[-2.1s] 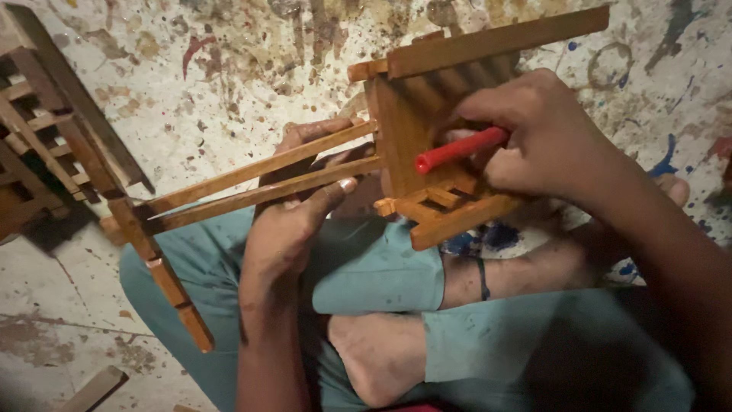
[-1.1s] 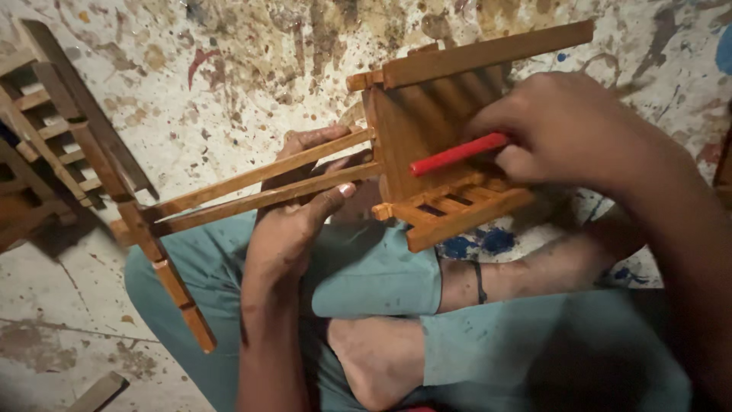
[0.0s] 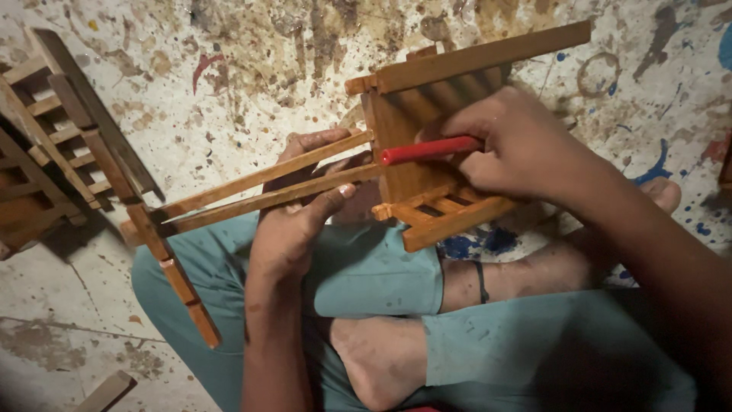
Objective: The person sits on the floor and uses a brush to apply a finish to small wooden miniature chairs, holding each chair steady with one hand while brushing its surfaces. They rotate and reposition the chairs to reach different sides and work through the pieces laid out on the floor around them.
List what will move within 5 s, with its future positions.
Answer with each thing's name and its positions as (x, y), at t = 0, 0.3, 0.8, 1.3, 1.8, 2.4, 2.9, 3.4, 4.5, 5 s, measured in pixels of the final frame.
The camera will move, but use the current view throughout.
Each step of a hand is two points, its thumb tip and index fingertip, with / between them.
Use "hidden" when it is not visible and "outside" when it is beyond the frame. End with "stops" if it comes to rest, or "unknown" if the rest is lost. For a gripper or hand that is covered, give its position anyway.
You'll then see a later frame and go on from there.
varnished miniature wooden cart with T-shaped shaft: (395, 140) (394, 152) (390, 144) (394, 147) (392, 144) (393, 145) (397, 147) (399, 147) (399, 143) (410, 121)
red-handled paintbrush: (448, 147) (463, 129) (461, 136) (476, 118) (467, 133) (462, 137) (456, 154) (450, 169) outside hidden
left hand: (355, 191)/(340, 138) (354, 191)/(339, 139) (351, 190)/(338, 138) (354, 185)/(340, 135) (354, 186)/(342, 137) (358, 187)/(343, 137) (357, 192)/(345, 139) (358, 188)/(342, 136) (352, 178)/(345, 131) (368, 148)/(366, 108)
right hand: (472, 161)/(440, 147) (479, 149)/(458, 140) (481, 152)/(457, 129) (512, 133)/(492, 105) (509, 144)/(490, 119) (490, 150)/(467, 119) (492, 155)/(456, 125) (472, 164)/(447, 138) outside unknown

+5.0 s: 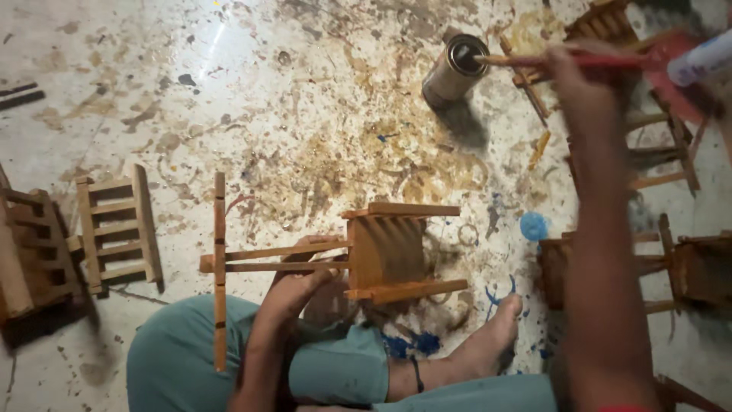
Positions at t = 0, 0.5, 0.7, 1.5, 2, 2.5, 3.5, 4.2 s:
varnished miniature wooden cart with T-shaped shaft: (364, 254) (369, 251) (370, 245) (363, 251) (359, 253) (364, 250) (371, 243) (374, 240)
red-handled paintbrush: (566, 61) (499, 144) (523, 161) (498, 268) (482, 266) (598, 59) (536, 92) (545, 209)
left hand: (333, 269)/(333, 244) (340, 265)/(343, 243) (341, 260)/(343, 235) (332, 270)/(334, 241) (329, 274)/(327, 245) (336, 265)/(336, 240) (344, 254)/(346, 251) (347, 257)/(349, 237)
right hand: (551, 45)/(548, 45) (495, 150)/(497, 137) (527, 163)/(527, 152) (510, 257)/(503, 261) (497, 255)/(491, 257) (612, 30)/(608, 36) (551, 72)/(548, 84) (589, 214)/(581, 220)

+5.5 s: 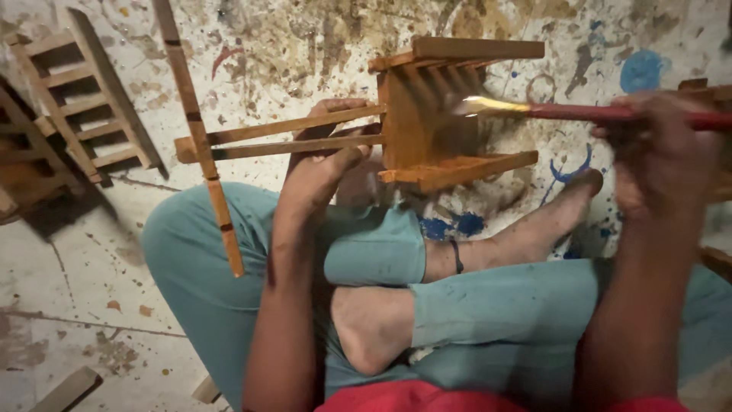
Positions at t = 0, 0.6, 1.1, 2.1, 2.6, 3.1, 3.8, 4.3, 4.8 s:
red-handled paintbrush: (595, 113) (570, 107) (631, 100) (627, 103) (546, 117) (610, 114) (588, 120) (613, 128) (637, 135)
right hand: (650, 96)/(646, 110) (588, 88)/(586, 94) (653, 92)/(655, 95) (624, 87)/(632, 90) (560, 97)/(549, 100) (622, 98)/(624, 103) (593, 103)/(586, 105) (689, 111)/(674, 111) (695, 112)/(693, 126)

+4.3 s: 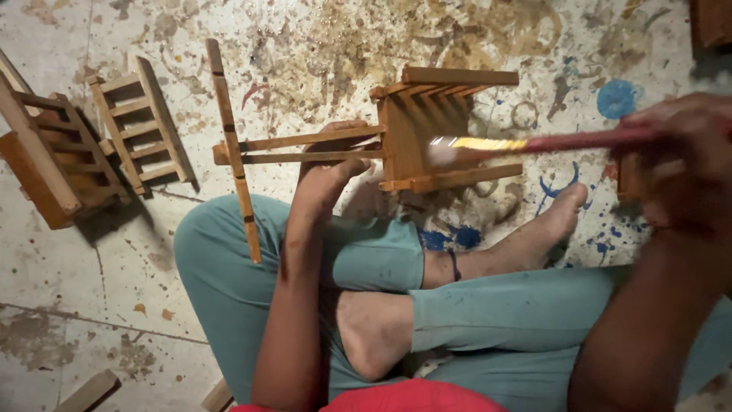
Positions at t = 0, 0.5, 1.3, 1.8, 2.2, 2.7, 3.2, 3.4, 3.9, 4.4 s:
varnished miniature wooden cart with T-shaped shaft: (396, 140) (397, 139) (394, 140) (394, 140) (391, 135) (394, 154) (409, 194) (416, 176) (394, 123) (398, 114)
red-handled paintbrush: (583, 141) (621, 154) (608, 193) (592, 202) (637, 174) (665, 170) (638, 170) (634, 155) (629, 4) (587, 46)
left hand: (365, 165)/(362, 128) (365, 163)/(361, 128) (360, 165)/(357, 128) (361, 164)/(359, 127) (357, 155)/(357, 136) (376, 145)/(388, 130) (428, 191)/(430, 160) (434, 162)/(430, 132) (359, 84)/(349, 61) (352, 64)/(361, 34)
right hand: (645, 122)/(634, 123) (670, 131)/(670, 144) (650, 181)/(629, 181) (590, 198)/(582, 198) (639, 167)/(635, 171) (719, 157)/(703, 145) (695, 187)/(698, 137) (693, 138)/(681, 93) outside (607, 49)/(623, 32)

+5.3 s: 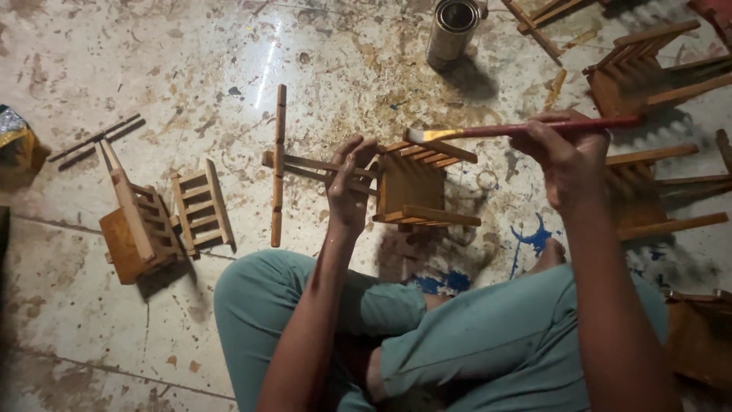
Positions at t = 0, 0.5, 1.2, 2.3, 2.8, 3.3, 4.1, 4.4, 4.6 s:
varnished miniature wooden cart with T-shaped shaft: (390, 185) (389, 185) (394, 186) (400, 185) (401, 186) (400, 189) (411, 194) (409, 196) (403, 195)
red-handled paintbrush: (524, 129) (520, 141) (475, 164) (475, 164) (496, 158) (479, 154) (444, 160) (455, 157) (464, 156)
left hand: (351, 158)/(358, 138) (343, 157)/(354, 134) (342, 164)/(337, 130) (343, 162)/(314, 117) (339, 163)/(314, 126) (334, 162)/(317, 131) (355, 174)/(290, 123) (347, 171)/(289, 126) (330, 175)/(283, 134)
right hand: (537, 127)/(543, 118) (534, 141)/(542, 133) (467, 167)/(473, 160) (465, 161)/(472, 157) (490, 154)/(492, 150) (479, 150)/(481, 146) (452, 162)/(449, 156) (455, 159)/(457, 155) (469, 154)/(467, 149)

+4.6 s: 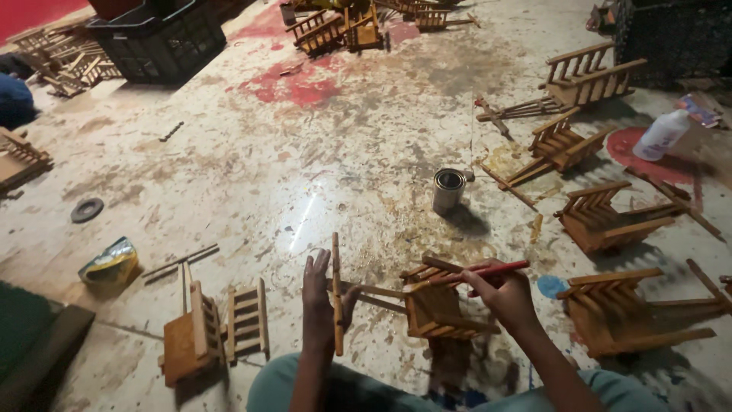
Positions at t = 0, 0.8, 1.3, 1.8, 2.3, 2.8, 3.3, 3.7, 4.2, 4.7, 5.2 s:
varnished miniature wooden cart with T-shaped shaft: (417, 306) (442, 309) stops
red-handled paintbrush: (467, 276) (446, 280) (466, 288) (477, 287) (490, 284) (488, 287) (494, 285) (487, 287) (507, 279) (513, 284) (509, 285)
left hand: (358, 288)/(325, 255) (384, 311)/(347, 268) (386, 305)/(353, 271) (384, 302)/(355, 277) (384, 303)/(355, 278) (383, 303)/(355, 282) stops
right hand: (470, 274)/(469, 271) (450, 277)/(449, 275) (462, 287)/(466, 284) (474, 284)/(477, 281) (489, 279)/(490, 277) (487, 283)/(487, 281) (492, 284)/(497, 280) (484, 287)/(485, 283) (516, 268)/(514, 266) (505, 276)/(512, 277) (524, 267)/(517, 270)

